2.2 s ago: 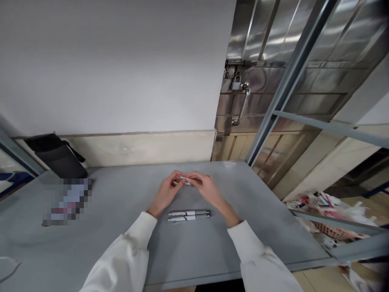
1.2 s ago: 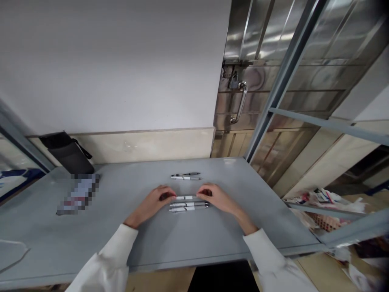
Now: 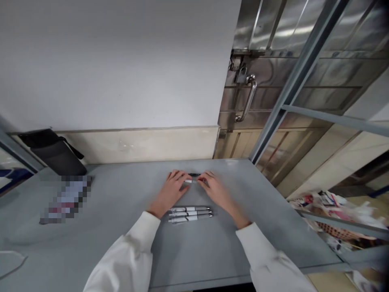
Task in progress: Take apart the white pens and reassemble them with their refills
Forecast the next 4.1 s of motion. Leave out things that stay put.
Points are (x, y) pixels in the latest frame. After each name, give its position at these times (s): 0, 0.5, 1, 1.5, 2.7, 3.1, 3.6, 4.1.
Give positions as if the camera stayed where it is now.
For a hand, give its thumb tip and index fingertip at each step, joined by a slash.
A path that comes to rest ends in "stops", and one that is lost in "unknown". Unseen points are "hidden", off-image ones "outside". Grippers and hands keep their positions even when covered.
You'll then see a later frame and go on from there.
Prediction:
left hand: (190, 185)/(193, 181) (189, 184)/(192, 181) (189, 185)/(193, 183) (190, 184)/(192, 180) (188, 179)/(189, 183) (190, 181)/(191, 182) (134, 176)/(127, 168) (113, 177)/(105, 171)

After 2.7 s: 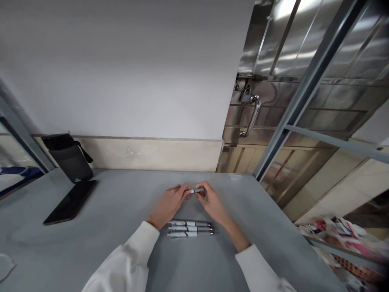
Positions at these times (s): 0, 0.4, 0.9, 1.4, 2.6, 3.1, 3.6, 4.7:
left hand: (189, 192)/(190, 195) (192, 194)/(193, 195) (137, 183)/(131, 175) (116, 183)/(110, 176) (191, 192)/(193, 190) (190, 193)/(194, 194) (190, 194)/(195, 196) (188, 193)/(190, 199)
right hand: (196, 192)/(195, 190) (195, 192)/(193, 191) (197, 190)/(195, 189) (198, 190)/(196, 189) (197, 192)/(197, 189) (198, 193)/(198, 192) (202, 196)/(200, 197) (201, 193)/(198, 188)

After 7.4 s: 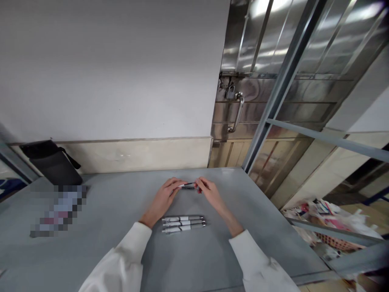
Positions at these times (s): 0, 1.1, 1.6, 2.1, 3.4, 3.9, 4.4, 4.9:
thin black pen refill: (190, 184) (192, 174) (193, 173) (196, 174) (197, 177) (195, 179) (196, 178) (192, 183)
grey pen grip section: (202, 184) (209, 179) (211, 179) (212, 180) hidden hidden hidden (205, 184)
left hand: (181, 187)/(189, 183) (182, 189)/(186, 186) (182, 189)/(187, 187) (179, 186)/(184, 183) (177, 181)/(182, 178) (177, 181)/(183, 177) (177, 181)/(183, 177) (183, 186)/(186, 183)
right hand: (196, 179)/(195, 187) (201, 175)/(201, 176) (204, 174)/(204, 173) (208, 172)/(206, 181) (210, 172)/(210, 186) (207, 173)/(208, 186) (208, 173)/(209, 186) (197, 180)/(196, 186)

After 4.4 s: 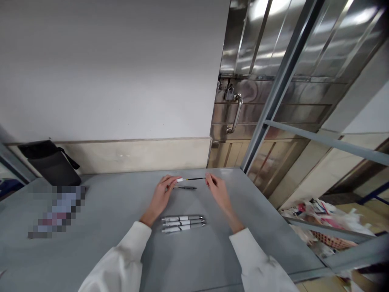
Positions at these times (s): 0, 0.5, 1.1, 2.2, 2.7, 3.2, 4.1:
white pen with grey grip: (179, 180) (180, 185) (178, 184) (178, 184) (179, 184) (186, 186) (186, 188)
grey pen grip section: hidden (204, 184) (206, 177) (205, 176) (203, 178) (197, 183) hidden
left hand: (176, 181)/(182, 177) (183, 186)/(185, 183) (180, 184)/(183, 181) (179, 184)/(183, 182) (181, 185)/(184, 182) (183, 186)/(187, 185) (186, 190)/(187, 186)
right hand: (207, 173)/(208, 186) (196, 180)/(196, 186) (204, 174)/(203, 174) (203, 175)/(202, 174) (200, 176)/(200, 176) (194, 184)/(193, 182) (196, 180)/(193, 185)

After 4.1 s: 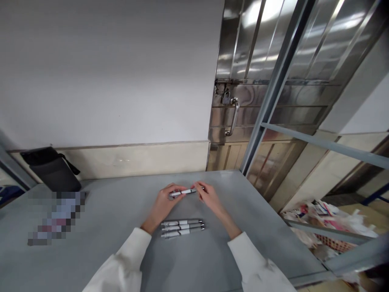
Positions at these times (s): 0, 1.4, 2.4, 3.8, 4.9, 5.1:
white pen with grey grip: (185, 192) (184, 191) (207, 186) (209, 187) stops
left hand: (184, 194)/(186, 189) (184, 192)/(182, 188) (176, 182)/(184, 189) stops
right hand: (195, 184)/(192, 189) (195, 185)/(192, 186) (213, 172)/(209, 175) (221, 173)/(218, 177) stops

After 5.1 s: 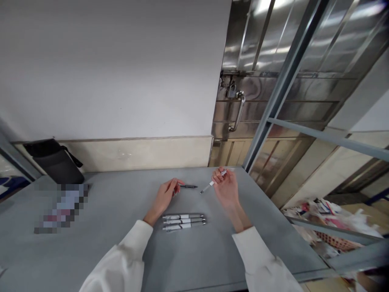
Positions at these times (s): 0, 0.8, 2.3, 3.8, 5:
white pen with grey grip: (214, 181) (217, 181) (186, 181) (188, 187) (183, 212)
left hand: (177, 179)/(184, 185) (179, 179)/(185, 185) (175, 178)/(175, 181) (182, 187)/(182, 184) (179, 215)/(183, 212)
right hand: (227, 167)/(225, 173) (229, 167)/(227, 172) (200, 176)/(197, 179) (197, 183)/(193, 187) (187, 212)/(187, 212)

